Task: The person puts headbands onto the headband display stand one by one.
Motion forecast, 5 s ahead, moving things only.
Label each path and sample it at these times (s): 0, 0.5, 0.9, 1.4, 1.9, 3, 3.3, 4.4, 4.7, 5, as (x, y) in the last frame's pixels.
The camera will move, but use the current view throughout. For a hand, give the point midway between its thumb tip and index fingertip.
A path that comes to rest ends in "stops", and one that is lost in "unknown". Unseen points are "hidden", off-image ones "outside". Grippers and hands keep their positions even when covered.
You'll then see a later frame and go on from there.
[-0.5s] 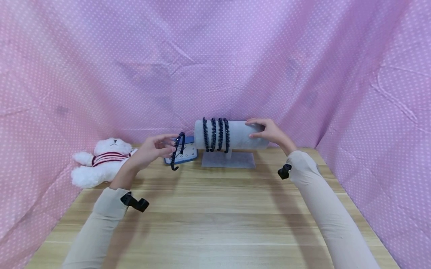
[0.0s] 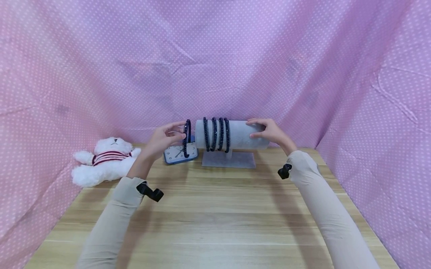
dark beaded headband: (187, 137) (194, 133) (196, 132) (198, 132) stops
left hand: (182, 129) (191, 124) (194, 123) (196, 122) (196, 124) (195, 126) (196, 126) (198, 127) stops

